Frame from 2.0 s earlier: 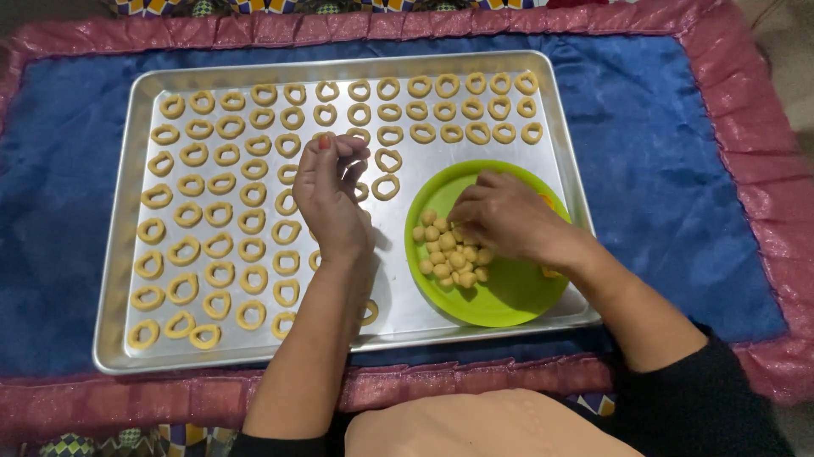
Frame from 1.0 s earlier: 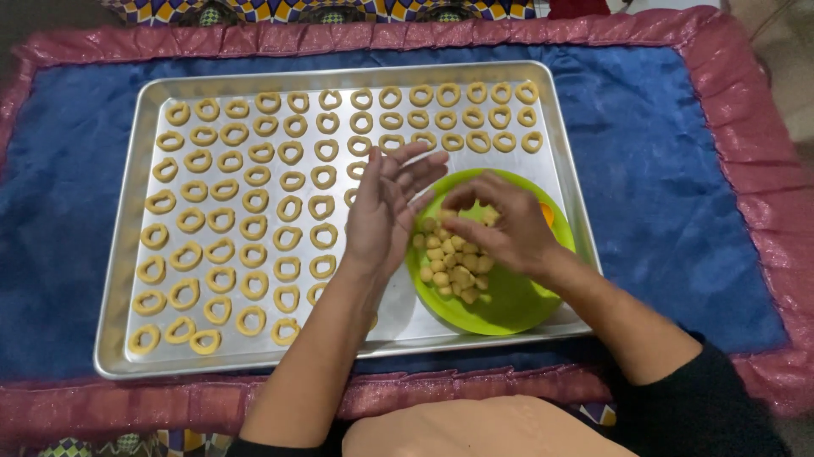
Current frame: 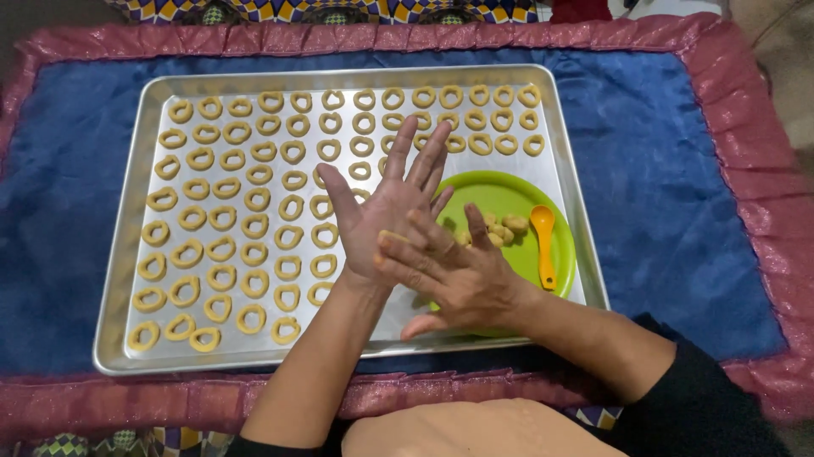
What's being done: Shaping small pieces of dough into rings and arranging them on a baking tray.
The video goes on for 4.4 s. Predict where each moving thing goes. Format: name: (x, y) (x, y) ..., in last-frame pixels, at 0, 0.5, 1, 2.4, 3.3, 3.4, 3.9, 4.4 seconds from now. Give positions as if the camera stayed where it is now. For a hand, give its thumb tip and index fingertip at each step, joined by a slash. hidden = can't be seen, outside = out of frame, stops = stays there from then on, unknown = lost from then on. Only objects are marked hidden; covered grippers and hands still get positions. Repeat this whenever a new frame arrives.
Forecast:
small yellow dough piece: (392, 237) (402, 218) (391, 225) hidden hidden (410, 223) stops
left hand: (314, 170)/(413, 117) (317, 173)/(424, 117) (322, 170)/(419, 122) (327, 166)/(429, 125) (330, 169)/(427, 126) (331, 168)/(430, 128) (327, 162)/(432, 123) (327, 164)/(431, 121)
right hand: (395, 337)/(372, 259) (402, 298)/(398, 200) (393, 309)/(387, 218) (405, 336)/(378, 237) (384, 318)/(378, 227) (393, 293)/(398, 195) (390, 296)/(389, 204) (395, 295)/(399, 199)

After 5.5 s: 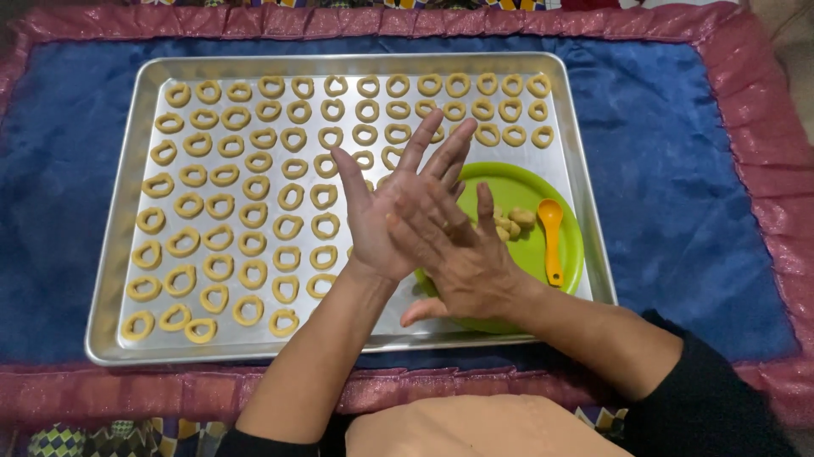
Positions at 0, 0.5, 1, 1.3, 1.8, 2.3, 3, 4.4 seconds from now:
small yellow dough piece: hidden (446, 224) (462, 174) (434, 172) (435, 171) (435, 170) (454, 182) (418, 158)
left hand: (329, 153)/(440, 112) (374, 156)/(464, 126) (459, 171)/(466, 177) (433, 151)/(447, 151) (430, 151)/(445, 147) (414, 146)/(405, 132) (450, 178)/(449, 166) (389, 140)/(378, 116)
right hand: (395, 323)/(386, 219) (423, 224)/(427, 211) (490, 160)/(465, 147) (435, 205)/(441, 172) (430, 205)/(438, 182) (458, 190)/(451, 169) (462, 166)/(458, 162) (418, 155)/(421, 147)

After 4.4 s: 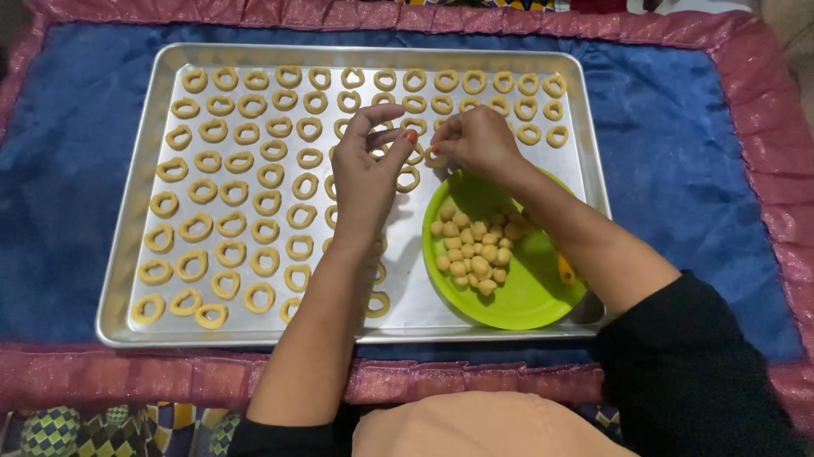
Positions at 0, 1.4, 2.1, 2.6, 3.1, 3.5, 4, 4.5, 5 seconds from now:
small yellow dough piece: hidden (454, 220) (429, 213) (407, 206) (421, 192) (401, 212) (415, 195) (419, 194) (413, 202)
left hand: (412, 137)/(402, 112) (423, 133)/(422, 120) (359, 138)/(449, 92) (348, 148)/(435, 96) (349, 150)/(446, 104) (344, 150)/(432, 104) (348, 146)/(442, 108) stops
right hand: (434, 154)/(438, 146) (447, 219)/(453, 202) (407, 285)/(420, 175) (396, 320)/(392, 222) (406, 277)/(418, 183) (393, 321)/(391, 226) (403, 285)/(415, 191) (405, 286)/(419, 192) (401, 307)/(404, 211)

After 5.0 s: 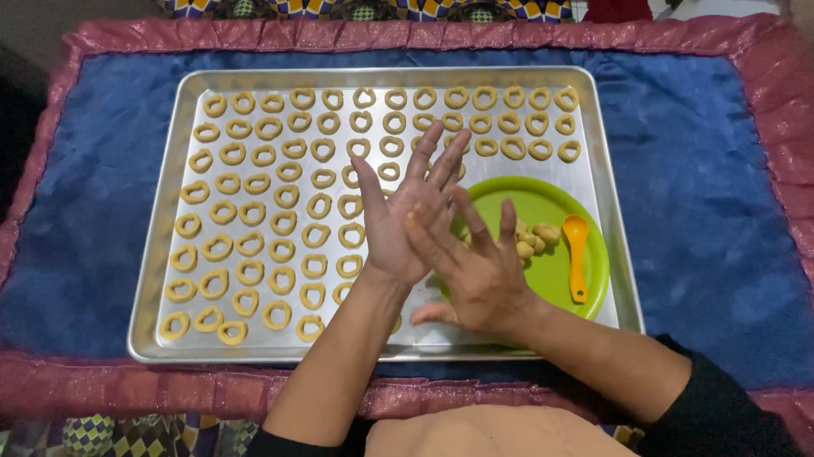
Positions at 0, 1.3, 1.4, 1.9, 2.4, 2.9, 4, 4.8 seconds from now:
small yellow dough piece: (415, 215) (418, 211) (425, 199) (416, 215) (418, 209) (420, 204) (449, 191) (437, 175)
left hand: (351, 165)/(444, 125) (353, 161)/(445, 124) (353, 160)/(446, 122) (354, 158)/(448, 124) (354, 164)/(447, 126) (350, 159)/(448, 122) (444, 165)/(465, 170) (415, 151)/(431, 137)
right hand: (405, 318)/(406, 223) (409, 310)/(412, 214) (411, 302)/(412, 209) (407, 317)/(403, 226) (412, 311)/(407, 218) (412, 290)/(418, 197) (457, 168)/(454, 158) (447, 197)/(455, 184)

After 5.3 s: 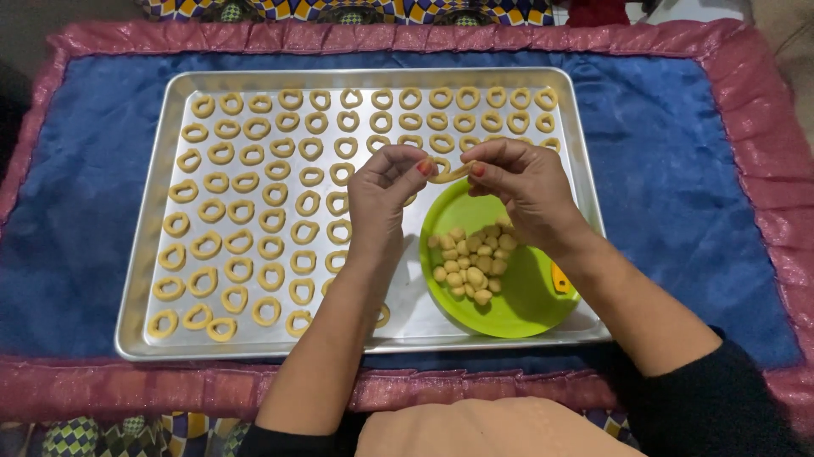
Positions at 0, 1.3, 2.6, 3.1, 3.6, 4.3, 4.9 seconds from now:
green plastic plate: (505, 254) (505, 254) (505, 254) (508, 251) (517, 268) (518, 305) (527, 307)
small yellow dough piece: (449, 175) (467, 151) (478, 162) stops
left hand: (430, 163)/(421, 155) (425, 156)/(412, 134) (422, 163)/(420, 147) (421, 162)/(420, 145) (416, 163)/(416, 145) (449, 230)/(455, 222) (443, 220)/(449, 215)
right hand: (474, 167)/(469, 157) (469, 146)/(472, 141) (506, 150)/(505, 147) (515, 181)/(504, 172) (530, 191)/(514, 189) (552, 188)/(551, 187) (493, 280)/(486, 279)

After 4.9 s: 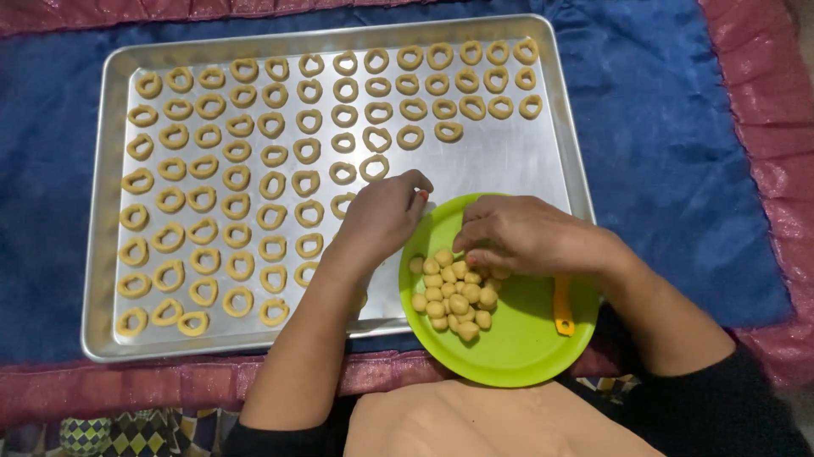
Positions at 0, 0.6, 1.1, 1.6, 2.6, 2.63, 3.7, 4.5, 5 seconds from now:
metal baking tray: (337, 185) (337, 185) (337, 185) (337, 185) (241, 206) stops
green plastic plate: (499, 289) (518, 290) (517, 262) (504, 217) (594, 186) (591, 187) (571, 193) stops
small yellow dough piece: hidden hidden hidden hidden hidden hidden (543, 137) (424, 212) (439, 220)
left hand: (414, 195)/(422, 189) (436, 224)/(440, 213) (435, 221)/(434, 200) (402, 223)/(402, 198) (487, 277)/(470, 216) (487, 276)/(472, 215) (459, 136)/(476, 129) (344, 145)/(444, 87) (354, 147)/(450, 87)
right hand: (470, 256)/(464, 254) (560, 142)/(574, 140) (560, 118)/(565, 144) (605, 95)/(530, 137) (650, 114)/(633, 111) (645, 116)/(628, 114) (535, 134)/(541, 121) (432, 312)/(418, 217) (447, 320)/(432, 222)

